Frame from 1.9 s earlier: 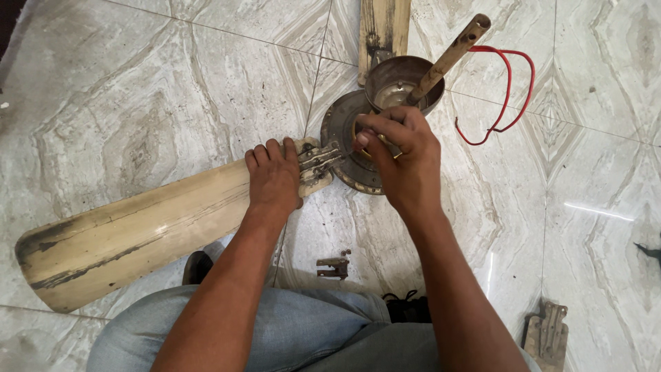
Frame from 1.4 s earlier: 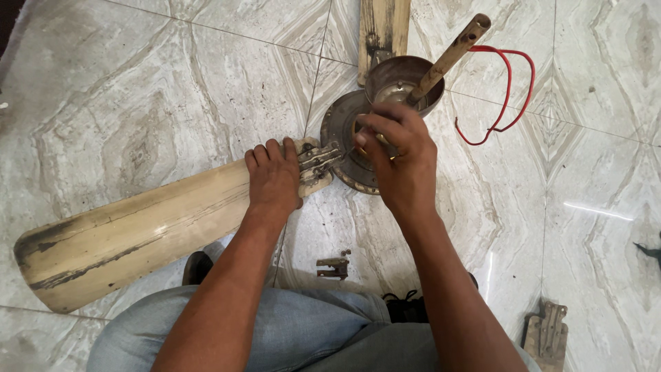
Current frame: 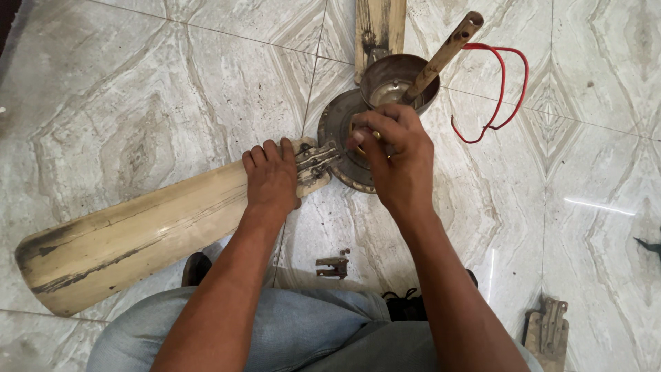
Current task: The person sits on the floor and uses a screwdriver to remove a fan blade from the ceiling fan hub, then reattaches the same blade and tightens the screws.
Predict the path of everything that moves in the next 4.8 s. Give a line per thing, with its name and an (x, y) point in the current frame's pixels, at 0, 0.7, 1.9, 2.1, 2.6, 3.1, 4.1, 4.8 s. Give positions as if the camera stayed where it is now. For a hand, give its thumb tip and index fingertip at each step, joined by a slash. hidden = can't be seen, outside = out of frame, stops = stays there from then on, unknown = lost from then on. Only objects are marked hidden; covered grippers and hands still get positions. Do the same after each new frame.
red-handled screwdriver: (353, 142) (354, 143) (417, 204) (427, 212) (448, 230) (440, 224) stops
right hand: (358, 136)/(357, 119) (363, 135)/(363, 123) (417, 185)/(403, 173) (409, 196)/(403, 192) (401, 211)/(404, 208) (350, 171)/(353, 160) (340, 164)/(347, 157) (340, 161)/(341, 153)

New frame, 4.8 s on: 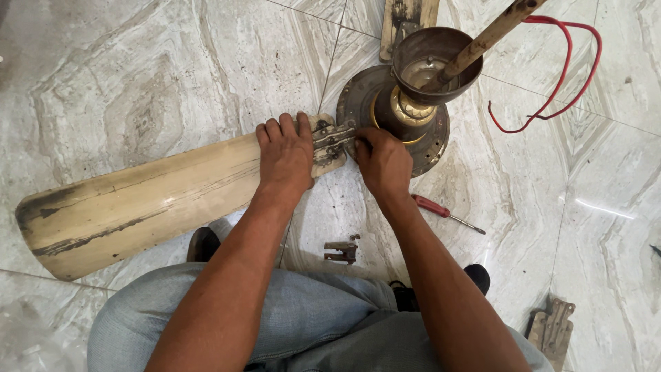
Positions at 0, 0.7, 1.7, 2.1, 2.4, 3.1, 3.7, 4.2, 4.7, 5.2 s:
small metal screw: (354, 138) (367, 130) (403, 160) stops
left hand: (304, 177)/(299, 114) (302, 175)/(298, 112) (400, 160)/(403, 156) (395, 156)/(399, 157) (397, 155)/(400, 158) (398, 159)/(395, 151) (394, 155)/(393, 152) (395, 157)/(393, 148) (397, 160)/(399, 154) (399, 156)/(400, 154)
right hand: (358, 140)/(359, 132) (368, 132)/(367, 125) (410, 167)/(406, 154) (405, 167)/(404, 154) (407, 166)/(406, 154) (410, 164)/(407, 151) (402, 170)/(402, 152) (406, 165)/(410, 155) stops

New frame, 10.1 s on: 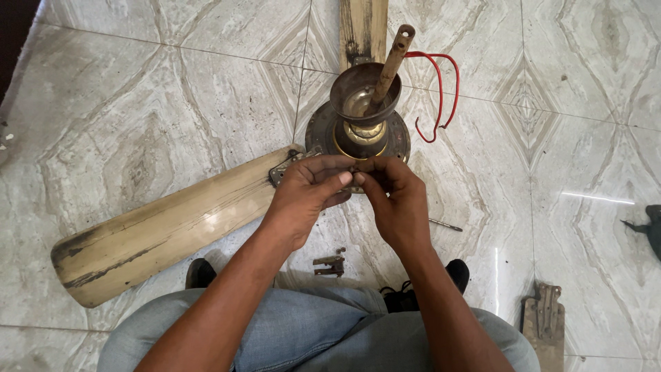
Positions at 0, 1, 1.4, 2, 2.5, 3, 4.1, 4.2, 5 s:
left hand: (348, 174)/(353, 166) (349, 175)/(351, 167) (348, 171)/(351, 167) (347, 170)/(353, 168) (348, 171)/(358, 176) (345, 167)/(355, 177) (344, 169)/(347, 175) (344, 169)/(349, 177) (330, 177)/(320, 163)
right hand: (359, 177)/(362, 171) (360, 174)/(362, 170) (361, 175)/(359, 167) (355, 182)/(358, 164) (354, 182)/(359, 168) (356, 181)/(358, 169) (352, 185)/(357, 171) (353, 184)/(356, 171) (351, 223)/(350, 217)

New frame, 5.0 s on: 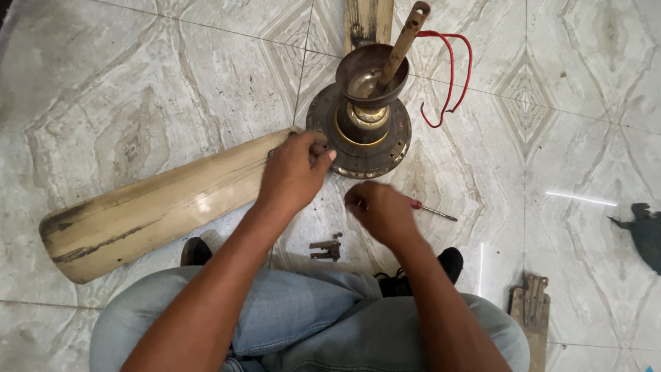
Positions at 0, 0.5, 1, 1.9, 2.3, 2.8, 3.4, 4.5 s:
red-handled screwdriver: (422, 207) (422, 207) (422, 207) (422, 207) (422, 207) (428, 210) (395, 163) (355, 123)
left hand: (334, 157)/(324, 143) (317, 174)/(301, 156) (317, 178)/(299, 158) (320, 185)/(301, 162) (318, 186)/(300, 163) (281, 193)/(260, 130) (264, 171)/(260, 131) (267, 174)/(257, 131)
right hand: (352, 205)/(351, 199) (344, 236)/(344, 231) (340, 239)/(342, 229) (339, 237)/(341, 231) (341, 239)/(341, 230) (394, 200)/(392, 198) (385, 165)/(391, 145) (347, 122)/(349, 104)

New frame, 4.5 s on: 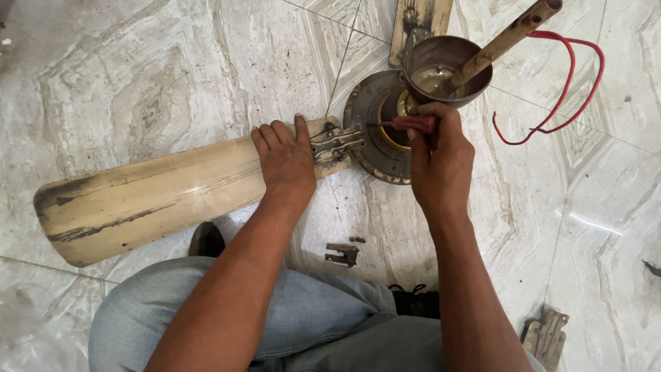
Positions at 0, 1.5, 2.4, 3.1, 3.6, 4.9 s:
red-handled screwdriver: (401, 123) (384, 143) (388, 129) (380, 125) (367, 109) (373, 114)
right hand: (413, 129)/(422, 109) (391, 147)/(383, 132) (408, 135)/(414, 117) (393, 127)/(397, 106) (371, 76)/(386, 86) (396, 103)/(398, 78)

